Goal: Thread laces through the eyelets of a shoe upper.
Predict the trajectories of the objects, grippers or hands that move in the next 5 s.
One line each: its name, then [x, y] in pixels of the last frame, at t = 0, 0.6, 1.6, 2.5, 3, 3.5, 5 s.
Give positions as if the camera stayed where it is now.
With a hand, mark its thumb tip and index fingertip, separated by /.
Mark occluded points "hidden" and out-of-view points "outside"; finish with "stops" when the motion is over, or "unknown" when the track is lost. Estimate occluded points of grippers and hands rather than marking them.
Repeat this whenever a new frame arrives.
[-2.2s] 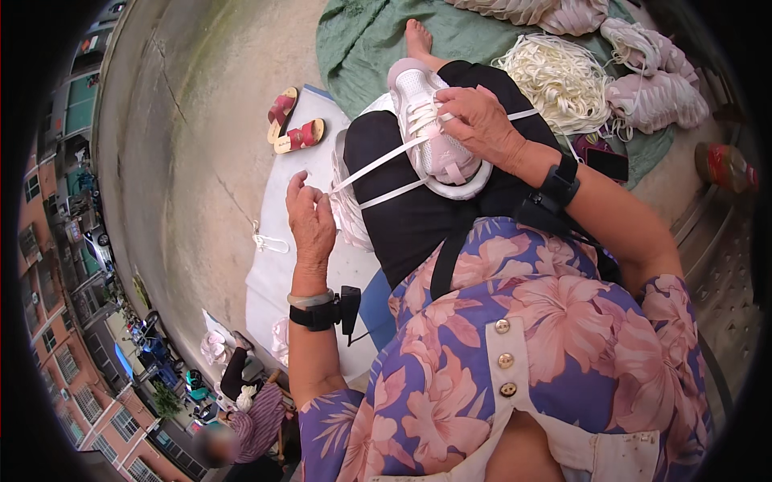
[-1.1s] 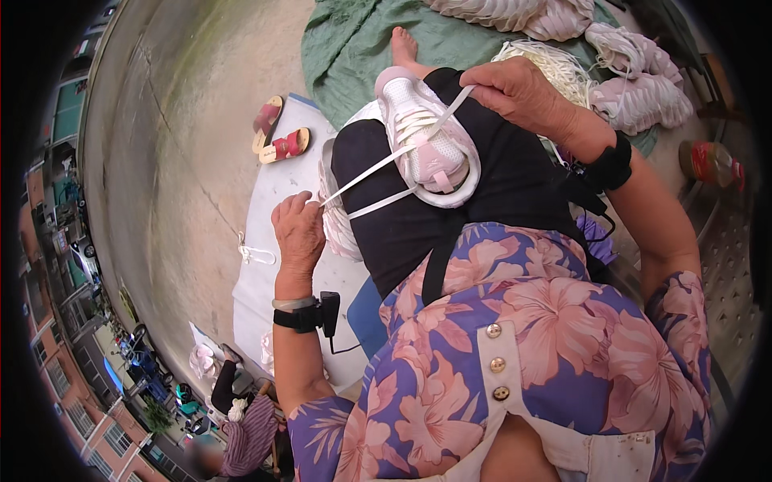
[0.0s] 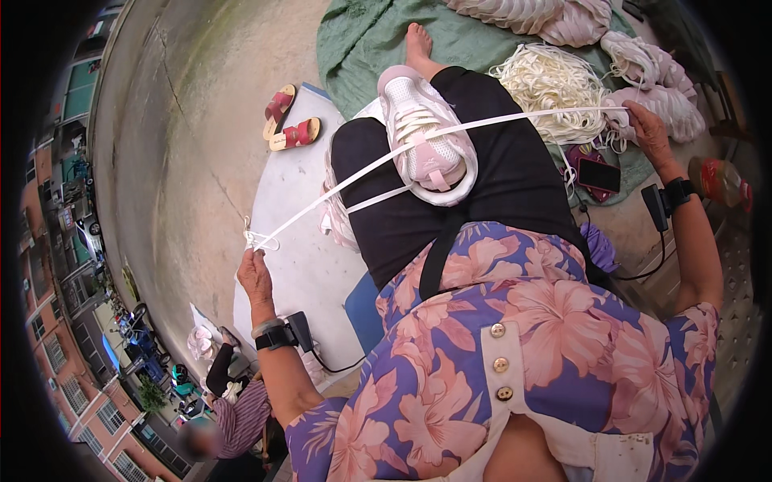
left hand: [257, 250]/[260, 251] [393, 161]/[398, 175] [382, 142]/[388, 148] [393, 149]/[393, 141] [395, 145]/[394, 138] [398, 144]/[388, 143] [410, 158]/[407, 143]
right hand: [628, 112]/[624, 100] [471, 121]/[474, 137] [464, 118]/[460, 114] [454, 122]/[465, 116] [454, 144]/[460, 116] [459, 140]/[469, 126] [563, 135]/[567, 134]

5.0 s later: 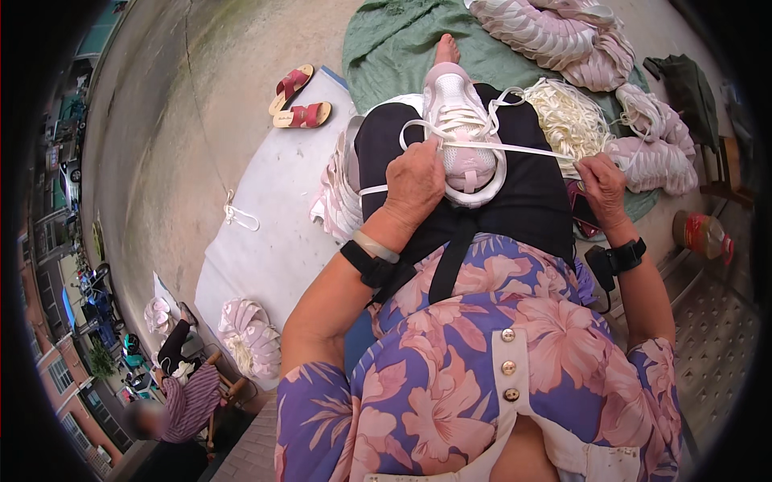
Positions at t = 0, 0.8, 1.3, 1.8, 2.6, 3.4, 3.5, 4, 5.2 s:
white shoelace: [463, 130] [467, 129] [464, 135] [480, 119] [463, 137] stops
left hand: [438, 155]/[438, 140] [436, 145]/[440, 156] [426, 152]/[427, 144] [475, 150]/[475, 140] [397, 176]/[398, 177] [407, 173]/[408, 157] [407, 172]/[409, 160] [392, 179]/[393, 177] unknown
right hand: [580, 164]/[583, 164] [517, 174]/[510, 151] [559, 177]/[559, 172] [489, 153]/[492, 136] [490, 157]/[486, 138] [493, 131]/[494, 132] [492, 127]/[489, 137] [505, 154]/[508, 156] [560, 166]/[561, 158]

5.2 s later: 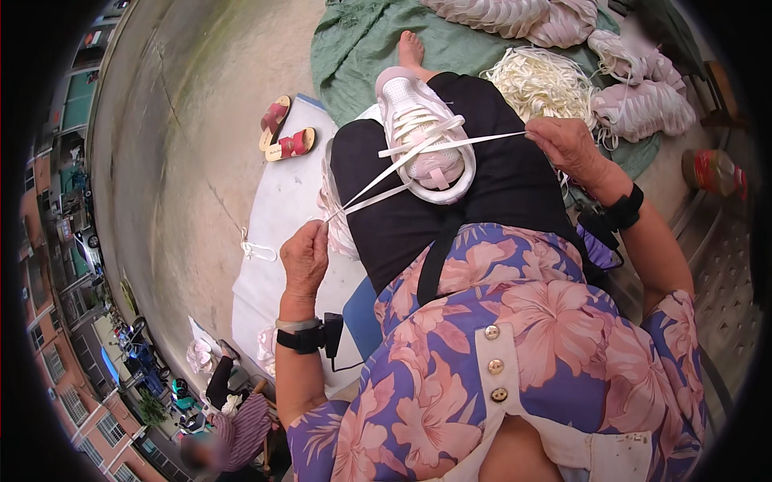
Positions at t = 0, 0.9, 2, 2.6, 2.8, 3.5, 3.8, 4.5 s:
right hand: [532, 138]/[531, 129] [523, 141]/[521, 135] [458, 130]/[452, 122] [451, 126]/[446, 123] [459, 124]/[451, 119] [460, 126]/[454, 123] [460, 124]/[455, 119] [452, 109]/[457, 109]

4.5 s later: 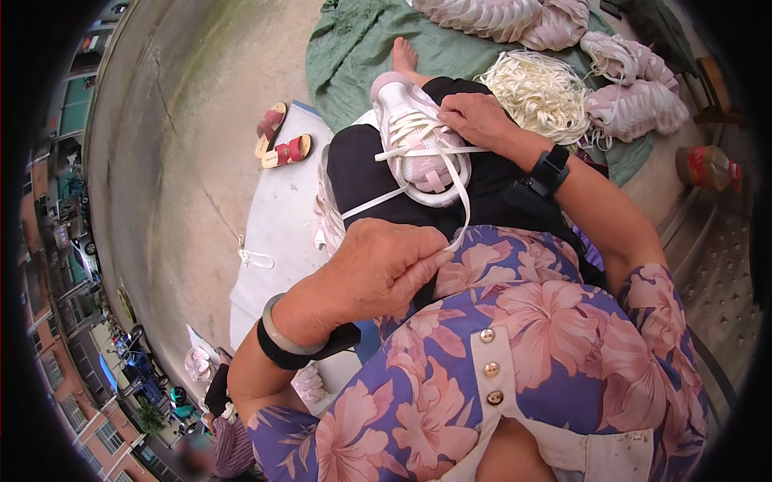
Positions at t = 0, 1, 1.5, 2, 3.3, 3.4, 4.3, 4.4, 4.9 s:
left hand: [443, 257]/[437, 261] [319, 230]/[318, 228] [309, 236]/[306, 235] [391, 195]/[398, 205] [398, 185]/[398, 197] [397, 181]/[397, 193] [388, 153]/[393, 161] [390, 154]/[393, 163] [398, 150]/[395, 155]
right hand: [445, 113]/[449, 113] [445, 64]/[425, 52] [566, 139]/[564, 131] [495, 152]/[496, 166] [458, 139]/[468, 141] [460, 140]/[470, 142] [417, 165]/[413, 169] [416, 164]/[413, 169] [414, 160]/[411, 163]

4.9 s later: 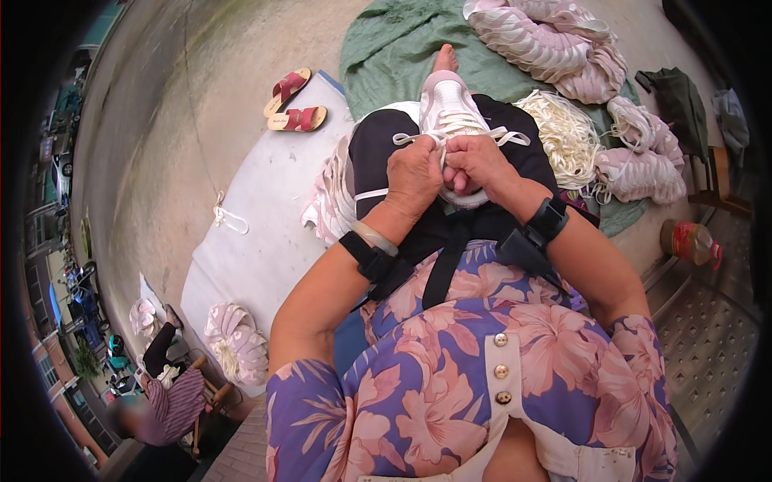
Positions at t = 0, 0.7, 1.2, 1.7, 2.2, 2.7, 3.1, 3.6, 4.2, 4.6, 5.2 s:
pink and white shoe upper: [455, 133] [456, 139] [465, 137] [454, 130] [462, 139] [464, 138] [471, 136] [465, 137] [451, 140] [451, 138] hidden
white shoelace: [458, 129] [456, 139] [475, 132] [465, 127] [475, 140] [459, 139] stops
pink and white shoe upper: hidden hidden hidden hidden hidden [345, 170] [355, 164] [282, 159] [382, 140] [397, 134] [462, 140]
left hand: [438, 146]/[434, 150] [412, 136]/[412, 143] [460, 155]/[458, 153] [477, 153]/[480, 157] [406, 204]/[403, 211] [310, 177]/[314, 179] [357, 185]/[349, 188] [252, 188]/[255, 202] [348, 153]/[342, 154] [393, 200]/[353, 156] [462, 212]/[466, 161]
right hand: [449, 161]/[445, 163] [481, 177]/[484, 187] [533, 174]/[532, 179] [487, 163]/[492, 162] [499, 160]/[498, 161] [521, 143]/[511, 150] [526, 141]/[519, 149] [509, 157]/[508, 150] [486, 151]/[487, 152] [483, 152]/[482, 152] [494, 180]/[475, 168]

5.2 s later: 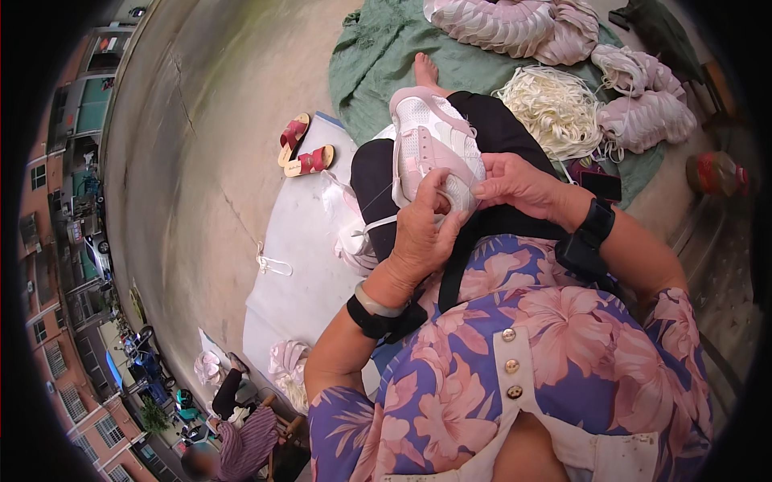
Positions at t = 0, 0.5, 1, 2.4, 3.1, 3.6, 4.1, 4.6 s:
pink and white shoe upper: [435, 151] [432, 160] [389, 210] [433, 174] [439, 153] [439, 150] [432, 148] [441, 143]
left hand: [456, 216]/[443, 169] [390, 206]/[388, 197] [304, 164]/[301, 185] [409, 225]/[416, 236] [436, 184]/[422, 207] [436, 176]/[421, 191] [422, 178]/[414, 185] [403, 179]/[405, 192]
right hand: [475, 179]/[459, 171] [461, 182]/[446, 171] [425, 225]/[410, 218] [476, 196]/[455, 177] [468, 176]/[470, 139] [481, 163]/[478, 139] [467, 176]/[469, 151] [534, 133]/[530, 126]

